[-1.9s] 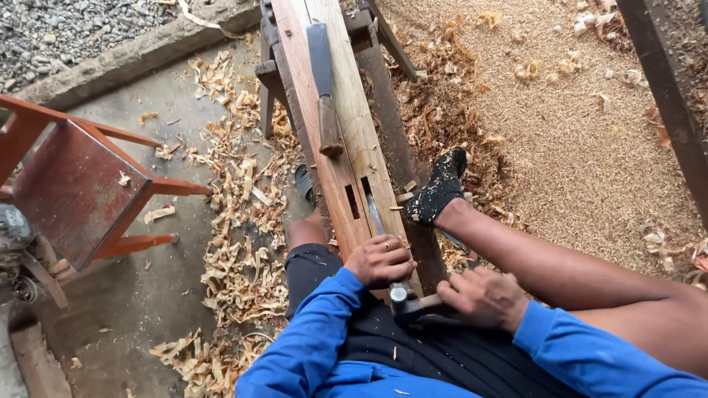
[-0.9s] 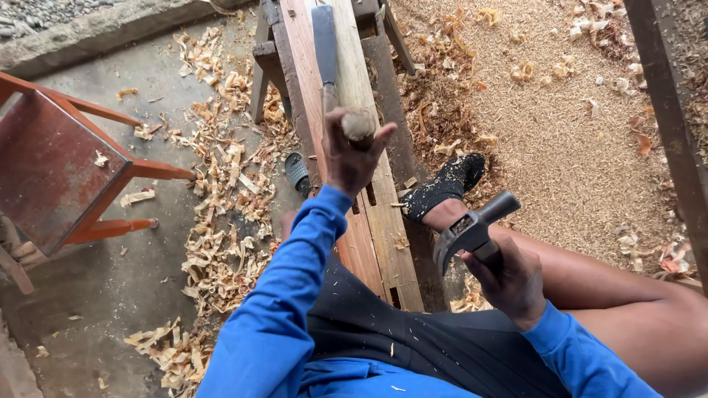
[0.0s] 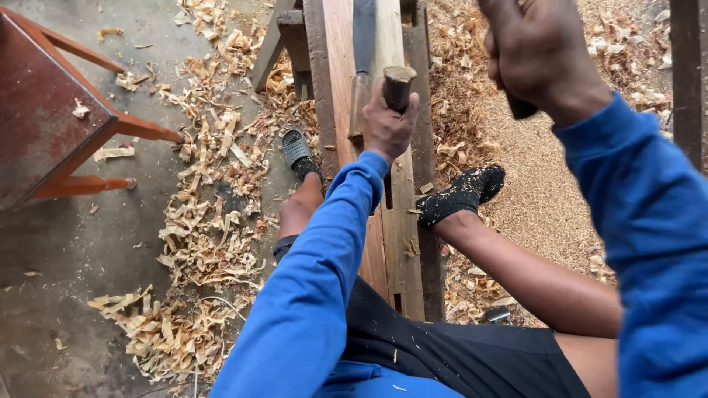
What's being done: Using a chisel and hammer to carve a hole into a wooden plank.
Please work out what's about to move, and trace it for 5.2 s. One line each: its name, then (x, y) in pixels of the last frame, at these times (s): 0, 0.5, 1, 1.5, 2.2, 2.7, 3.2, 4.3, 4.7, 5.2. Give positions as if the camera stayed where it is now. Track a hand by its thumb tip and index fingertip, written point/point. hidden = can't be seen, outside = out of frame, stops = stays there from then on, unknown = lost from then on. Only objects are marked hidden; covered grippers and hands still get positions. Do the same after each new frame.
wooden-handled chisel: (396, 99) (401, 98) (396, 102) (398, 119) (386, 127) (383, 145) (379, 222) (399, 200) (396, 210) (396, 185)
claw hammer: (514, 61) (491, 49) (460, 44) (437, 103) (424, 108) (417, 128) (561, 272) (704, 257) (545, 227) (516, 267)
left hand: (416, 93)/(403, 85) (420, 97)/(412, 95) (413, 105)/(406, 102) (417, 119)/(410, 115) (403, 127)/(397, 129) (404, 135)/(403, 135) (409, 209)/(395, 204) (429, 196)/(419, 194) (422, 211)/(419, 211) (423, 175)/(414, 174)
right hand: (480, 8)/(481, 29) (458, 12)/(467, 37) (448, 58)/(460, 57) (417, 107)/(438, 114) (415, 88)/(435, 103) (412, 143)/(429, 141) (553, 276)/(531, 283) (622, 328)/(578, 289) (505, 308)/(513, 275) (503, 283)/(492, 277)

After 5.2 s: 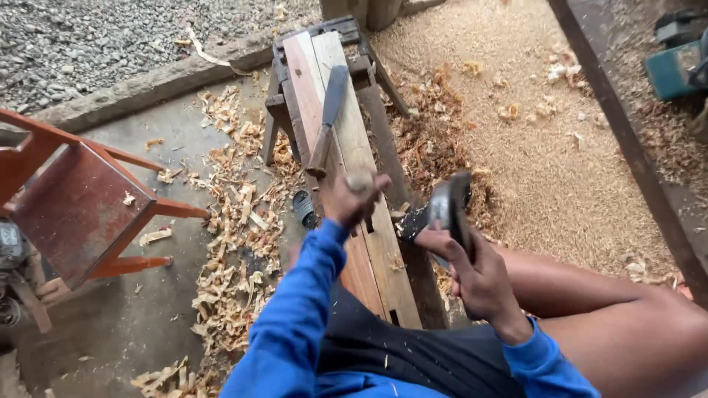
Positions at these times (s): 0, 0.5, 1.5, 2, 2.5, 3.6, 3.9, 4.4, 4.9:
wooden-handled chisel: (362, 193) (354, 182) (374, 269) (394, 282) (400, 273) (392, 282) (398, 276) (395, 264) (388, 259)
claw hammer: (457, 232) (472, 252) (468, 256) (464, 259) (466, 261) (467, 263) (464, 264) (480, 378) (431, 314)
left hand: (381, 181)/(376, 183) (379, 184)/(373, 192) (404, 269)/(392, 273) (423, 340)/(416, 323) (426, 320)/(417, 299) (402, 338)/(421, 328) (405, 325)/(426, 307) (412, 292)/(410, 279) (394, 300)/(405, 282)
right hand: (444, 245)/(444, 248) (466, 257)/(459, 270) (463, 252)/(457, 269) (459, 256)/(450, 271) (462, 259)/(454, 273) (462, 260)/(457, 276) (458, 265)/(452, 274) (455, 353)/(465, 321) (445, 329)/(450, 314)

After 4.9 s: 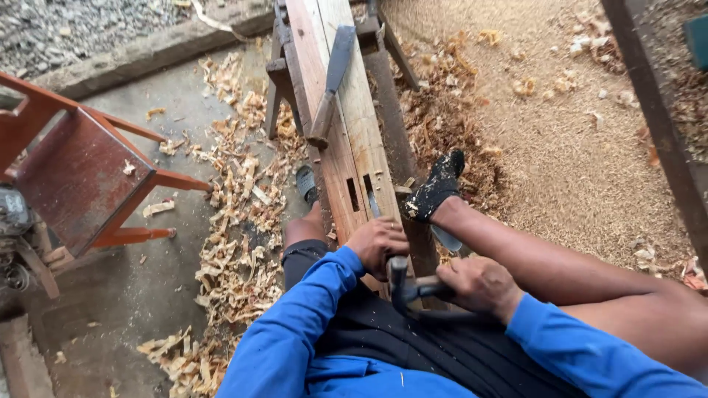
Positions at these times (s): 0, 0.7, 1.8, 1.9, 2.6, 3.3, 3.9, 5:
wooden-handled chisel: (385, 234) (389, 238) (364, 157) (367, 155) (375, 166) (377, 188) (382, 169) (477, 272)
claw hammer: (426, 290) (418, 302) (456, 233) (456, 233) (472, 221) (478, 227) (463, 228) (509, 264)
left hand: (390, 276)/(401, 257) (401, 262)/(407, 256) (387, 148)/(379, 152) (390, 152)/(383, 152) (395, 158)/(382, 154) (392, 163)/(384, 163) (412, 110)/(405, 120) (418, 290)/(434, 236)
right hand: (439, 304)/(445, 290) (442, 305)/(442, 294) (446, 253)/(459, 241) (445, 254)/(457, 241) (427, 226)/(438, 208) (467, 237)/(459, 245) (459, 236)/(450, 247) (484, 261)/(475, 257)

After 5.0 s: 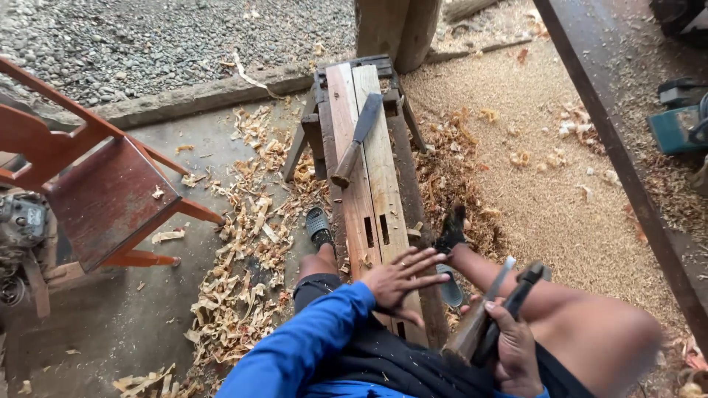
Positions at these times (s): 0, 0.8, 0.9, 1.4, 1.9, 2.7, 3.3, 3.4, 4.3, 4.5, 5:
wooden-handled chisel: (478, 315) (465, 278) (463, 275) (458, 259) (462, 249) (463, 247) hidden hidden (353, 149) (358, 150) (365, 162)
claw hammer: (509, 310) (505, 302) (510, 287) (477, 242) (480, 234) (482, 232) hidden hidden (445, 217) stops
wooden-handled machete: (358, 139) (358, 139) (358, 139) (364, 151) (410, 144) (403, 154) (405, 136) stops
left hand: (422, 326)/(441, 274) (420, 233)/(421, 216) (378, 170)/(357, 141) (369, 189)/(347, 161) (410, 184)/(390, 160) (413, 178)/(410, 170) (428, 188)/(424, 164) (428, 188)/(424, 164) (376, 145)/(368, 149) (380, 145)/(373, 148) (388, 155)/(380, 161)
right hand: (485, 305)/(476, 301) (481, 299)/(479, 299) (482, 290)/(479, 289) (468, 245)/(464, 245) (470, 235)/(462, 235) (472, 248)/(455, 243) (453, 199)/(451, 193) (453, 199)/(451, 193) (435, 215)/(434, 223) (434, 213)/(433, 219) (434, 212)/(434, 217)

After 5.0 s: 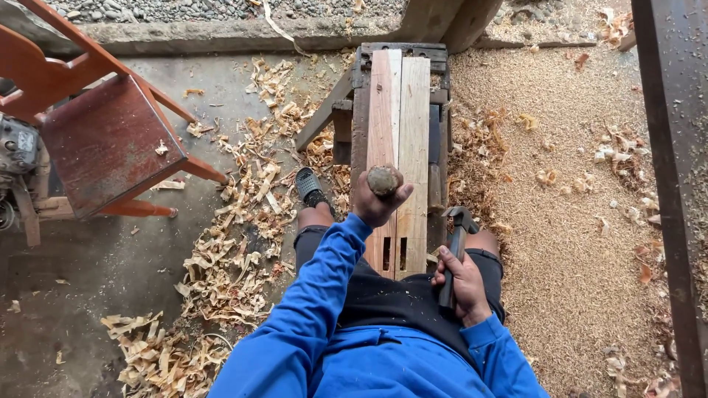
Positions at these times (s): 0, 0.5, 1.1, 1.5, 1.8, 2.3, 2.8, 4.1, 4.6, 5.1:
wooden-handled chisel: (383, 186) (382, 188) (383, 189) (383, 191) (384, 192) (385, 192) (394, 200) (369, 196) (371, 196) (386, 201)
claw hammer: (455, 252) (454, 252) (454, 250) (454, 250) (454, 249) (454, 250) (486, 201) (450, 197) stops
left hand: (411, 185)/(400, 188) (411, 189)/(399, 194) (412, 190)/(399, 196) (411, 192)/(400, 196) (412, 194)/(400, 194) (413, 195)/(402, 198) (418, 201)/(409, 200) (400, 195)/(392, 197) (401, 196)/(386, 191) (415, 206)/(407, 201)
right hand: (445, 248)/(443, 251) (445, 248)/(443, 252) (445, 247)/(444, 253) (446, 248)/(443, 253) (445, 248)/(443, 253) (444, 248)/(444, 255) (463, 228)/(468, 220) (438, 230)/(450, 219) (437, 229)/(450, 219) (442, 237)/(458, 224)

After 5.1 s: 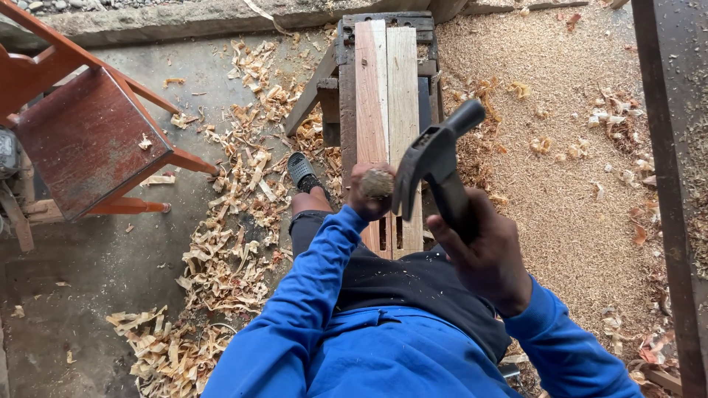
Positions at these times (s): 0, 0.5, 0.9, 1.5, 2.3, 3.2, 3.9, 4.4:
wooden-handled chisel: (376, 186) (379, 189) (385, 201) (384, 170) (373, 174) (391, 179) (390, 126) (409, 202)
claw hammer: (444, 179) (426, 175) (429, 201) (476, 243) (465, 239) (494, 210) (488, 273) (497, 281)
left hand: (406, 189)/(398, 184) (414, 186)/(406, 181) (415, 198)/(405, 194) (408, 172)/(400, 169) (399, 175)/(390, 176) (413, 184)/(406, 180) (418, 144)/(403, 112) (430, 224)/(436, 205)
right hand: (434, 221)/(449, 206) (435, 217)/(447, 194) (440, 230)/(450, 217) (466, 266)/(462, 272) (454, 260)/(452, 268) (469, 248)/(472, 221) (484, 278)/(476, 293) (492, 292)/(485, 302)

